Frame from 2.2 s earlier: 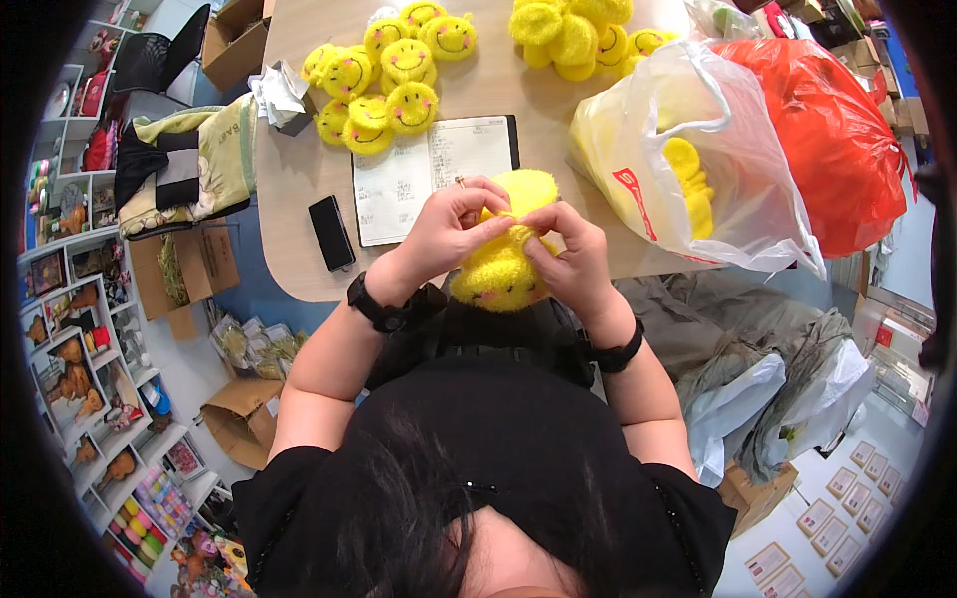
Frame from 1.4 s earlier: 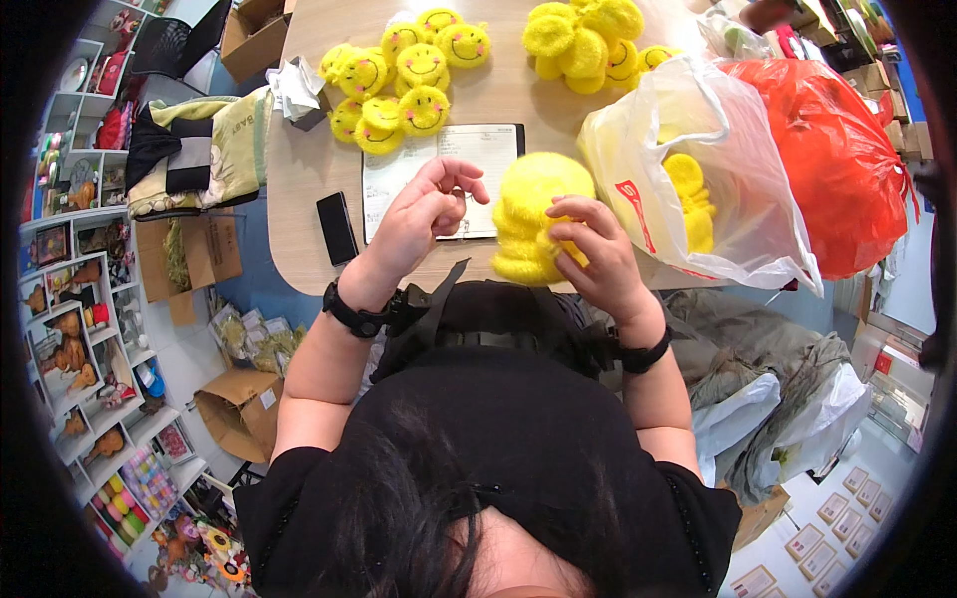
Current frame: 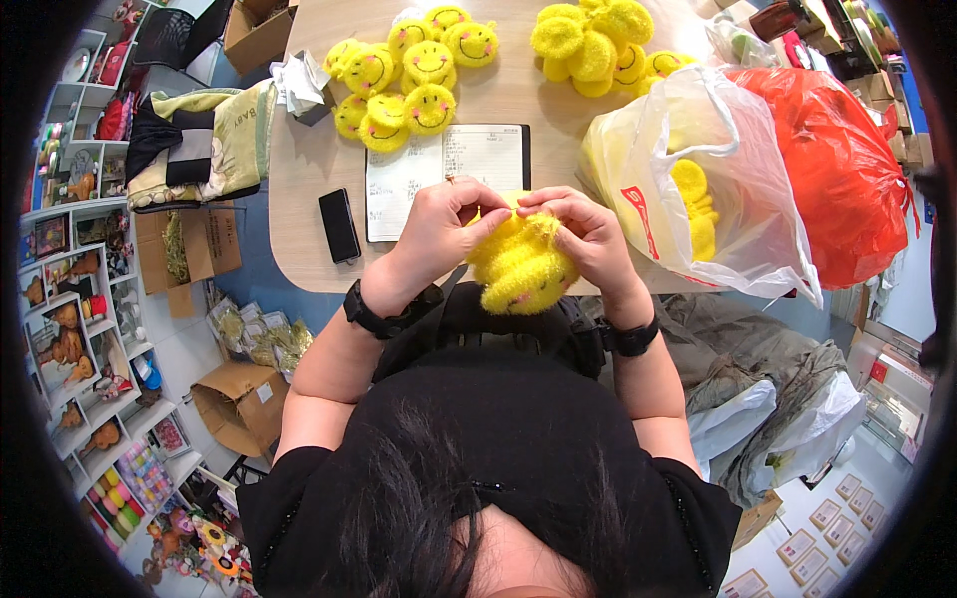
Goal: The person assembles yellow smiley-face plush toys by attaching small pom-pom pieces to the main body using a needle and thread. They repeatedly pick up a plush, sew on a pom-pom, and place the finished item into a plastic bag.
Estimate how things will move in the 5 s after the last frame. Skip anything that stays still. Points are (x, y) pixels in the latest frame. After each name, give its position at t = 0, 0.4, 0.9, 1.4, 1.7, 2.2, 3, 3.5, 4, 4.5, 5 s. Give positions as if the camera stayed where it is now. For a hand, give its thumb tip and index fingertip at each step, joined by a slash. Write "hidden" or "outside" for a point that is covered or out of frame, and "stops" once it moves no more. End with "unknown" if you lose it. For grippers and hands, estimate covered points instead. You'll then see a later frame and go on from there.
small bunch of yellow smiley plushes: (522, 262) (518, 259) (525, 245) (516, 260) (515, 266) (519, 280) (519, 289) (531, 261) (520, 211) (513, 201) (518, 216)
left hand: (502, 214)/(500, 212) (515, 226)/(520, 219) (533, 243)/(532, 227) (514, 229)/(516, 227) (513, 228)/(516, 231) (510, 237)/(520, 241) (515, 249)/(522, 255) (522, 264)/(518, 247) (514, 239)/(509, 228) (499, 229)/(500, 218) (503, 226)/(499, 213)
right hand: (546, 230)/(532, 216) (534, 231)/(529, 217) (539, 225)/(536, 212) (534, 228)/(535, 219) (532, 228)/(532, 223) (536, 230)/(533, 227) (540, 261)/(546, 251) (574, 225)/(578, 216) (582, 214)/(577, 210) (586, 203)/(580, 203) (567, 196)/(564, 200)

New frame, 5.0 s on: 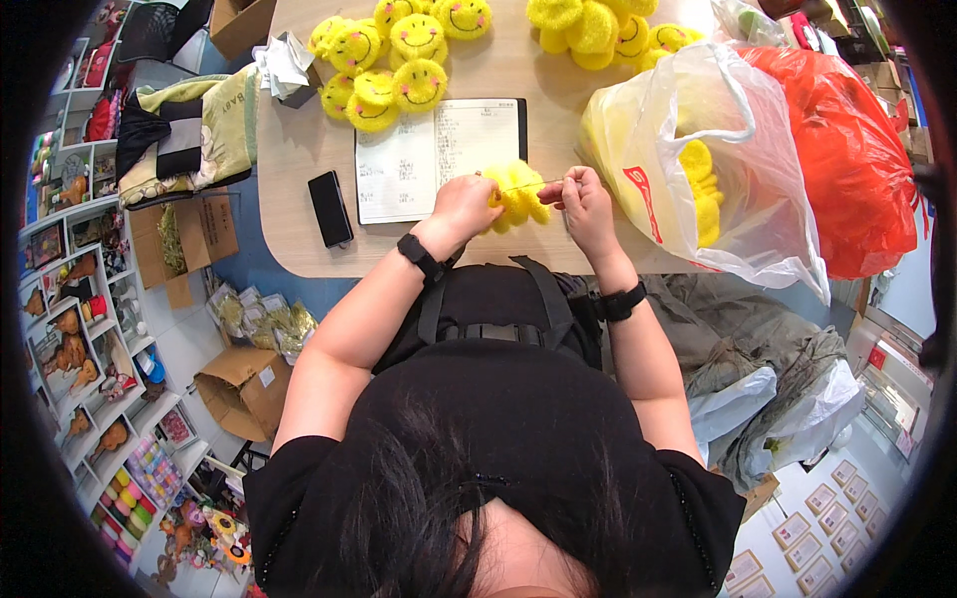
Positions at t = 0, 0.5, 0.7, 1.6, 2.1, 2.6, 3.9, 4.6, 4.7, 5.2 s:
small bunch of yellow smiley plushes: (514, 194) (509, 177) (509, 176) (534, 210) stops
large bunch of yellow smiley plushes: hidden hidden hidden (732, 203) (695, 182) (727, 177) (494, 197) (440, 188) (444, 190) (436, 184)
left hand: (499, 206)/(494, 192) (487, 195)/(485, 179) (460, 185)/(456, 181) (446, 222)/(443, 213) (434, 220)/(432, 207) (429, 216)/(430, 204) (444, 277)/(458, 235) (474, 272)/(472, 197) (471, 267)/(465, 193) (438, 214)/(462, 172)
right hand: (566, 176)/(562, 180) (565, 179)/(562, 183) (579, 171)/(576, 174) (685, 226)/(687, 220) (685, 204)/(682, 201) (764, 210)/(760, 182) (514, 158)/(494, 128) (480, 105)/(450, 115) (498, 109)/(473, 111) (476, 217)/(480, 192)

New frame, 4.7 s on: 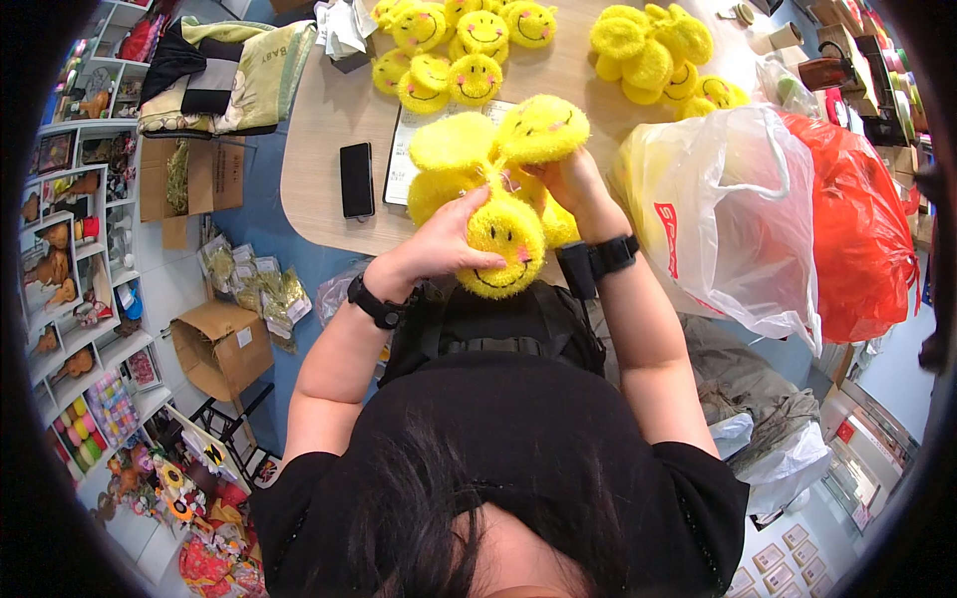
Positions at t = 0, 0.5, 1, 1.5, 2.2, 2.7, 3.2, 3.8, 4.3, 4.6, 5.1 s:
large bunch of yellow smiley plushes: (493, 182) (490, 175) (485, 160) (476, 165) (467, 170) (469, 169) (467, 155) (441, 154) (443, 156) (442, 155) (443, 163)
small metal thread snips: (598, 208) (598, 208) (598, 208) (598, 208) (630, 249) (519, 170) (476, 150) (447, 135) (442, 161) (443, 162) (445, 175)
left hand: (506, 261)/(514, 190) (487, 203)/(515, 169) (477, 182)/(494, 172) (466, 175)/(471, 176) (447, 189)/(452, 172) (460, 173)/(461, 172) (458, 173)/(456, 171) (431, 161)/(434, 162) (434, 164)/(435, 168) (435, 163)/(437, 166) (436, 174)/(436, 178)
right hand: (557, 119)/(531, 115) (516, 216)/(522, 192) (617, 269)/(621, 267) (594, 228)/(601, 228) (618, 253)/(626, 253) (523, 203)/(519, 185) (482, 162)/(482, 156) (455, 147)/(453, 162) (454, 167)/(449, 194) (453, 166)/(444, 182) (452, 180)/(446, 193)

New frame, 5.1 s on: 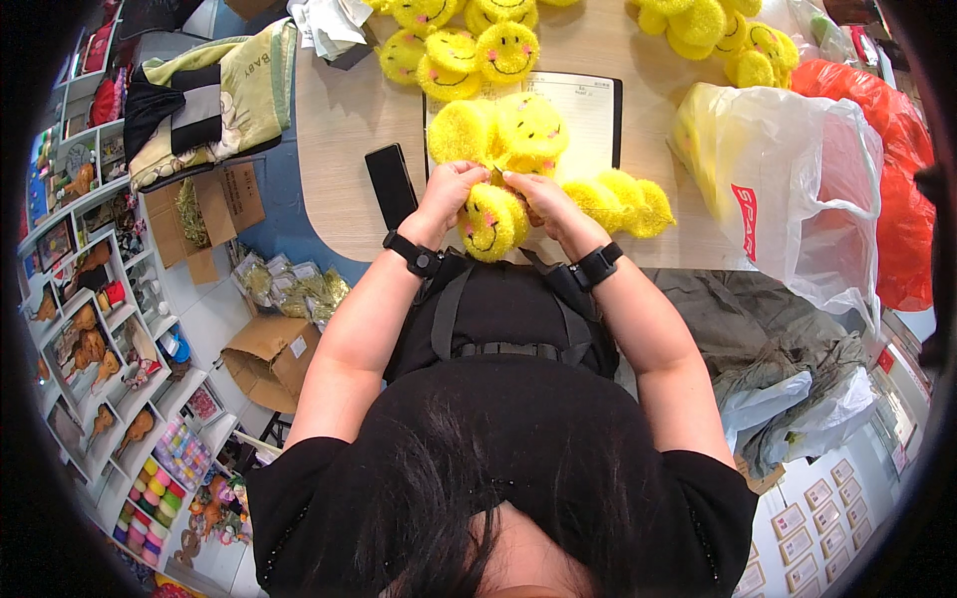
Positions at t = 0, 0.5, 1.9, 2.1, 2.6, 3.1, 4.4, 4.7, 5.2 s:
large bunch of yellow smiley plushes: (496, 161) (497, 177) (471, 188) stops
small metal thread snips: (504, 178) (511, 189) (685, 221) stops
yellow smiley plush: hidden (492, 237) (509, 240) (514, 241) (482, 148) (510, 53) stops
left hand: (487, 170)/(487, 175) (490, 187)/(492, 190) (510, 239)/(512, 206) (516, 254)/(517, 214) (482, 170)/(485, 132) (422, 128)/(433, 99) (484, 200)/(484, 169) (490, 216)/(498, 189) (487, 212)/(495, 183)
right hand: (506, 174)/(500, 188) (517, 188)/(516, 208) (559, 202)/(554, 194) (521, 170)/(512, 179) (556, 127)/(540, 134) (545, 186)/(548, 181) (489, 160)/(495, 159) (506, 145)/(503, 149) (503, 164)/(503, 155)

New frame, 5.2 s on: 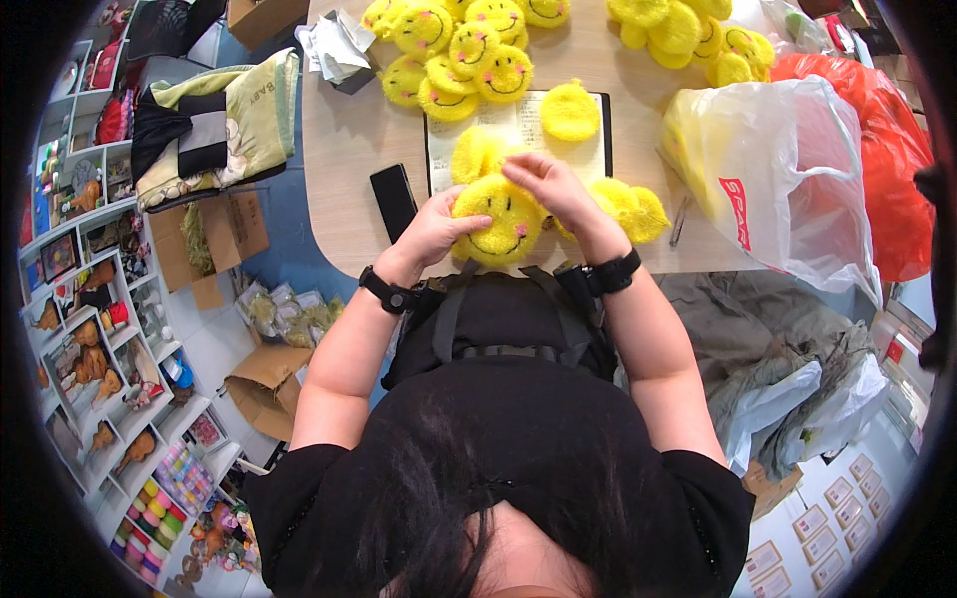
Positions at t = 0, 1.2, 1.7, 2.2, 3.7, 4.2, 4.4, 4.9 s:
yellow smiley plush: (495, 221) (649, 164) (649, 164) (649, 164) (649, 164) (649, 164) (649, 164) hidden
yellow smiley plush: (570, 112) (571, 100) (502, 146) (519, 197) (641, 151) stops
yellow smiley plush: hidden hidden hidden hidden (510, 164) (520, 206) (528, 210) (555, 146)
left hand: (490, 218)/(495, 193) (454, 193)/(463, 187) (499, 161)/(499, 139) (508, 200)/(513, 186) (463, 157)/(470, 140) (510, 212)/(507, 160) (517, 224)/(517, 167) (477, 177)/(470, 149)
right hand: (502, 173)/(502, 167) (566, 141)/(562, 124) (543, 181)/(531, 172) (534, 168)/(532, 155) (523, 173)/(529, 136) (512, 166)/(512, 168) (524, 149)/(523, 151) (565, 155)/(570, 139)

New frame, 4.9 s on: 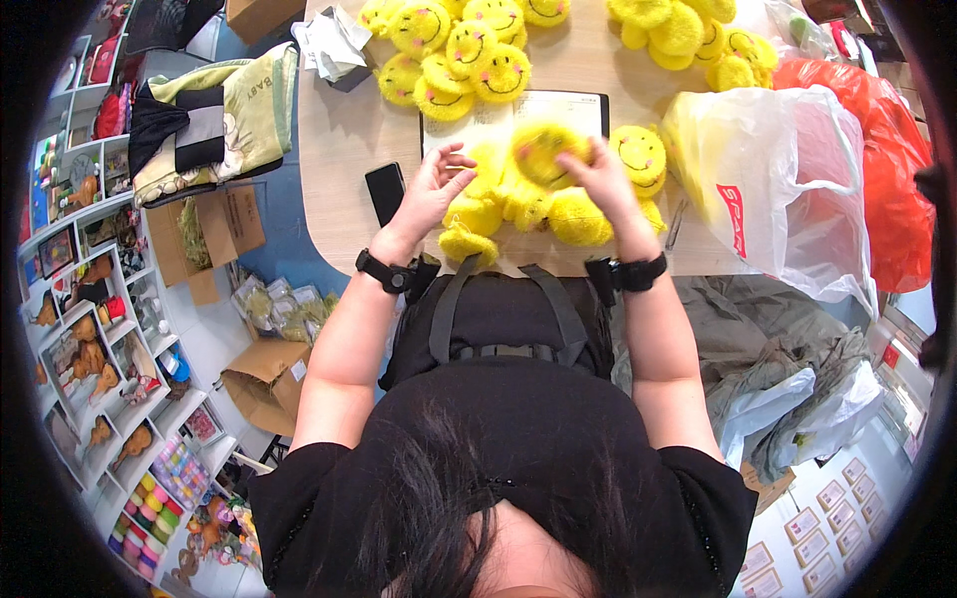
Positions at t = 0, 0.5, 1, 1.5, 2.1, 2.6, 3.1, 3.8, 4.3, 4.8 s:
yellow smiley plush: (549, 154) (639, 154) stops
yellow smiley plush: hidden (477, 166) (488, 168) (509, 201) (548, 169) (654, 152) stops
yellow smiley plush: hidden hidden hidden hidden hidden (504, 176) (523, 169) (473, 152) (483, 142) hidden
yellow smiley plush: hidden hidden hidden hidden hidden hidden (536, 216) (531, 200) (515, 176) (518, 203)
left hand: (472, 179)/(465, 150) (488, 196)/(482, 167) (464, 161)/(469, 137) (510, 208)/(505, 172) (497, 186)/(488, 157) (502, 203)/(496, 178) (498, 159)/(507, 143) (471, 158)/(458, 128) (494, 178)/(493, 157) (516, 204)/(522, 182)
right hand: (561, 158)/(567, 142) (651, 169)/(674, 150) (529, 174)/(544, 131) (519, 168)/(520, 160) (562, 168)/(568, 149) (656, 169)/(684, 157) (537, 174)/(549, 144) (556, 183)/(535, 175) (530, 152)/(525, 153) (522, 145)/(520, 148)

